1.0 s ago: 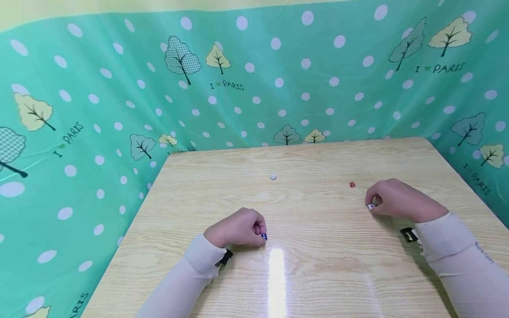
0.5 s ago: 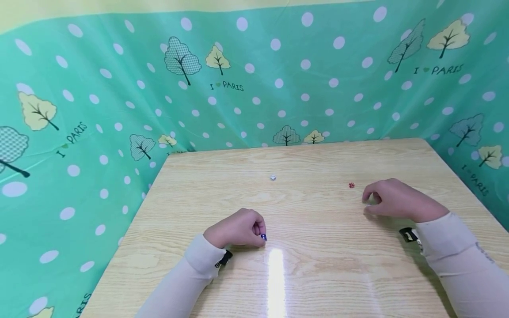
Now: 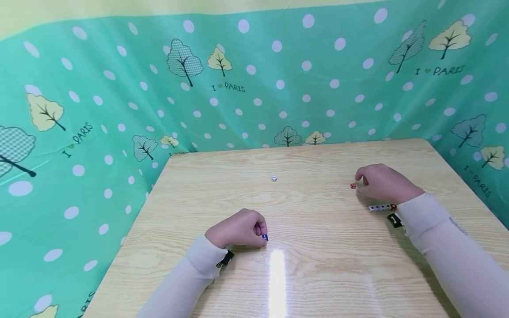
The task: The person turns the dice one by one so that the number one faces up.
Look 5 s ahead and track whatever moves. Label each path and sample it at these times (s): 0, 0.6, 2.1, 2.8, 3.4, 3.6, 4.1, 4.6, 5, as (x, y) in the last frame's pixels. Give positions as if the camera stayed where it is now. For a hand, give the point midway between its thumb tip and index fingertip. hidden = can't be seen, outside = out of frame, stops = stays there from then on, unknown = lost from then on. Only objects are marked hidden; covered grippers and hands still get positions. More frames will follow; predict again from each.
small red die: (353, 186) (352, 186) (337, 223) (328, 244) stops
right hand: (356, 187) (351, 187) (338, 227) (328, 249) stops

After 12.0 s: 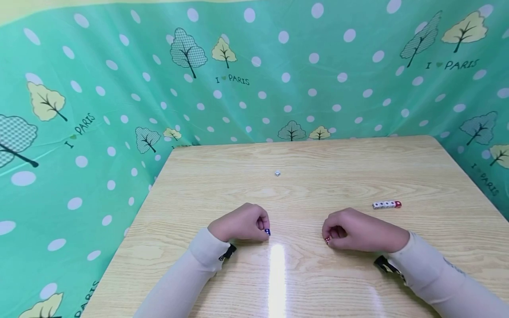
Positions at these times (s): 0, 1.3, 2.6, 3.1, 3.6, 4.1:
small red die: (328, 238) (327, 239) (326, 241) (328, 238) (346, 216) (361, 208)
right hand: (327, 245) (325, 244) (327, 245) (329, 243) (346, 222) (362, 213)

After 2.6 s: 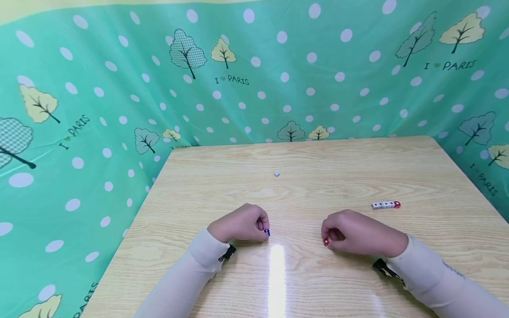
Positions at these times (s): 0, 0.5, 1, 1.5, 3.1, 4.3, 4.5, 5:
small red die: (326, 241) (328, 238) (346, 216) (361, 209) (371, 206) hidden hidden (370, 206)
right hand: (327, 245) (328, 243) (346, 222) (361, 213) (370, 211) (340, 200) (319, 196) (281, 180)

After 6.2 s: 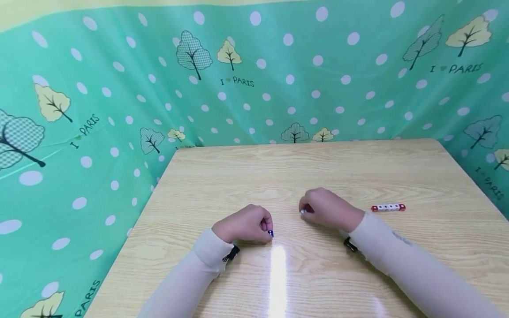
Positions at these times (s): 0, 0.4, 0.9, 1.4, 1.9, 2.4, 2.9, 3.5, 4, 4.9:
small white die: (303, 212) (320, 242) (324, 245) stops
right hand: (299, 217) (317, 247) (321, 251) (317, 251) (319, 250) (321, 249) (324, 249) (323, 248) (320, 250) (323, 247)

